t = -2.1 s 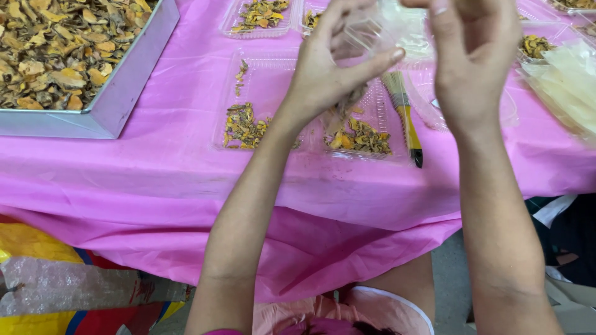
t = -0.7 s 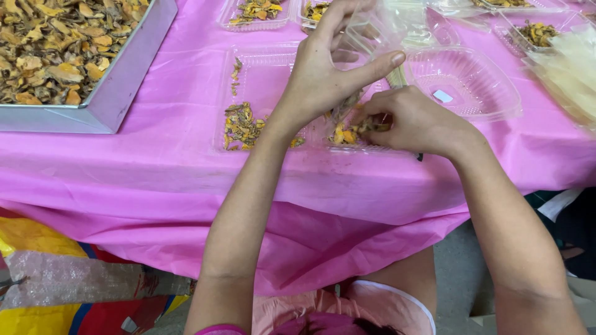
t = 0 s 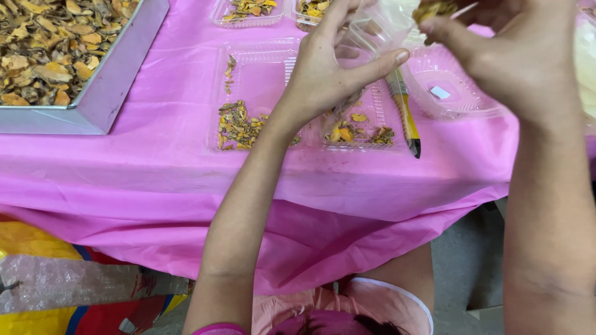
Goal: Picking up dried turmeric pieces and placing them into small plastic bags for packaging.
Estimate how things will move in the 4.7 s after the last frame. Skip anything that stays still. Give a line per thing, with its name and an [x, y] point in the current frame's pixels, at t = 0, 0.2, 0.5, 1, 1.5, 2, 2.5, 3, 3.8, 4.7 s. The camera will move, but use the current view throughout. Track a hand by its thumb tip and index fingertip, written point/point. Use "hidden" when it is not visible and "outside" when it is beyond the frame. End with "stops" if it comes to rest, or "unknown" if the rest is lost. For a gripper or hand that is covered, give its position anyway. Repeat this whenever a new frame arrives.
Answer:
small clear plastic bag: [368, 48] [369, 52] [386, 74] [386, 73] [384, 63] [355, 65] [350, 59] [351, 58] [337, 54] [292, 24]
pinch of dried turmeric pieces: [434, 11] [448, 12] [420, 40] hidden hidden hidden hidden hidden hidden hidden
left hand: [403, 57]/[381, 7] [407, 64]/[384, 9] [426, 92]/[413, 32] [428, 96]/[412, 29] [414, 83]/[397, 25] [390, 67]/[371, 9] [392, 64]/[370, 10] [391, 68]/[369, 11] [378, 61]/[357, 7] [332, 24]/outside
right hand: [423, 18]/[431, 11] outside/[436, 7] [405, 53]/[404, 37] [414, 58]/[408, 30] [419, 80]/[415, 21] [376, 130]/[385, 112] [365, 132]/[362, 125] [368, 134]/[363, 121] [378, 134]/[352, 118] [343, 146]/[323, 122]

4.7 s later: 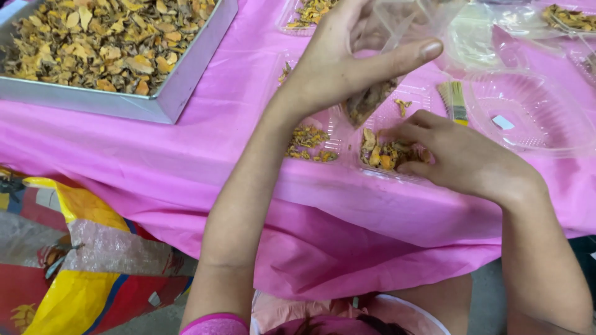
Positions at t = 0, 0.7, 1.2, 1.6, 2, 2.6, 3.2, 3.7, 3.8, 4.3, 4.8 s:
small clear plastic bag: [386, 48] [417, 7] [395, 16] [391, 51] [386, 59] [386, 62] [386, 68] [416, 82] [418, 79] [409, 67] [404, 62]
pinch of dried turmeric pieces: hidden hidden hidden hidden [401, 131] [407, 127] [418, 121] [459, 56] [458, 54] [432, 53] hidden
left hand: [432, 54]/outside [439, 63]/outside [406, 49]/outside [403, 78]/[414, 24] [398, 85]/[407, 36] [398, 88]/[409, 38] [396, 96]/[407, 43] [426, 107]/[435, 53] [432, 105]/[439, 52] [432, 91]/[435, 48] [420, 90]/[426, 33]
right hand: [401, 169]/[382, 140] [417, 144]/[396, 123] [402, 130]/[393, 119] [396, 120]/[387, 102] [387, 150]/[378, 128] [396, 130]/[387, 127] [408, 124]/[397, 122] [447, 60]/[464, 38] [446, 59]/[463, 38] [436, 60]/[438, 39] [445, 63]/[435, 58]

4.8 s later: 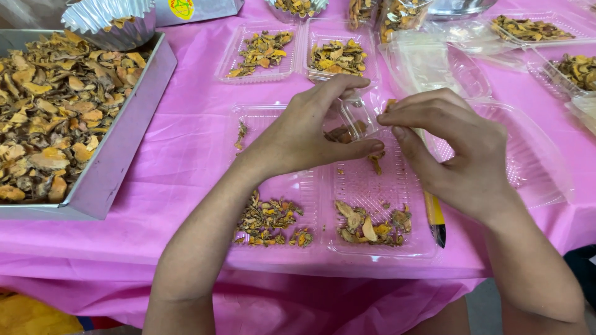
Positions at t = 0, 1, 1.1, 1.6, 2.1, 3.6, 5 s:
small clear plastic bag: [350, 121] [315, 106] [300, 101] [276, 105] [280, 105] [302, 103] [336, 110]
open clear clamshell tray with turmeric bits: [325, 177] [325, 177] [321, 180] [311, 147] [308, 156] stops
pinch of dried turmeric pieces: [375, 160] [377, 174] [381, 171] [372, 146] [374, 163] hidden hidden
left hand: [375, 151]/[369, 87] [349, 130]/[341, 66] [335, 125]/[327, 58] [311, 125]/[302, 49] [315, 126]/[308, 58] [307, 84]/[304, 28] [369, 111]/[356, 60]
right hand: [395, 128]/[382, 124] [385, 188]/[368, 175] [385, 177]/[371, 175] [372, 153]/[357, 141] [388, 161]/[365, 162] unknown

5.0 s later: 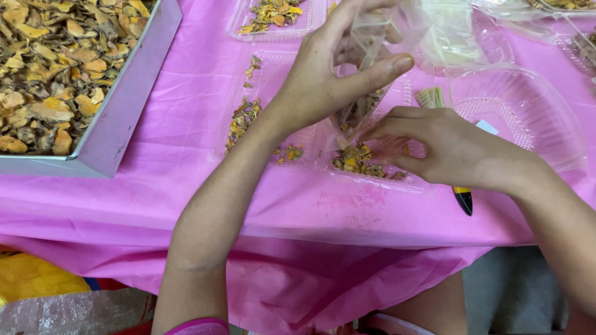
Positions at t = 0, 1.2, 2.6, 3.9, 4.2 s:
small clear plastic bag: [368, 65] [361, 68] [376, 76] hidden [345, 76]
pinch of dried turmeric pieces: [361, 160] [355, 173] [438, 11] hidden hidden
left hand: [406, 66]/[396, 7] [402, 69]/[388, 13] [420, 109]/[410, 14] unknown
right hand: [382, 163]/[359, 143] [362, 180]/[330, 178] [422, 22]/outside [385, 186]/[351, 155] [371, 184]/[340, 183]

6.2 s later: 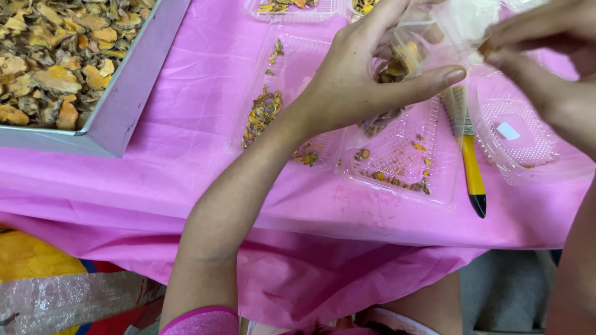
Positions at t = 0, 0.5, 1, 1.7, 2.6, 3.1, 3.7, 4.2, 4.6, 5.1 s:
small clear plastic bag: [399, 67] [410, 69] [392, 75] [390, 77] [385, 76] [393, 75] [404, 78] [407, 79] [416, 82] [403, 79]
pinch of small turmeric crumbs: [486, 48] [463, 20] hidden hidden hidden hidden hidden hidden hidden hidden
left hand: [458, 79]/[441, 11] [462, 84]/[441, 39] [452, 48]/[384, 95] [449, 64]/[390, 80] [444, 60]/[383, 78] [450, 65]/[393, 85] [455, 91]/[434, 57] [460, 96]/[437, 65] [462, 103]/[450, 47] [452, 86]/[434, 51]
right hand: [487, 46]/[488, 44] [500, 62]/[465, 31] unknown

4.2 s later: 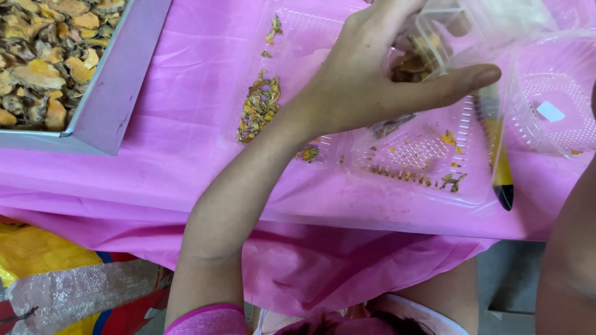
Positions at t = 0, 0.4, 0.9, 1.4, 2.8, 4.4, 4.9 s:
small clear plastic bag: [424, 58] [434, 60] [419, 57] [418, 51] [426, 52] [436, 64] [423, 59]
open clear clamshell tray with turmeric bits: [354, 99] [354, 99] [354, 99] [354, 99] [343, 92] [351, 89] [351, 89]
left hand: [489, 77]/[461, 37] [492, 85]/[479, 14] [479, 65]/[458, 21] [482, 59]/[460, 18] [476, 84]/outside [473, 94]/[481, 3] [479, 71]/outside
right hand: [508, 13]/outside [533, 13]/[499, 6] [448, 161]/[441, 133] [453, 145]/[448, 158] [420, 153]/[410, 159] [536, 42]/[534, 19] [447, 85]/outside

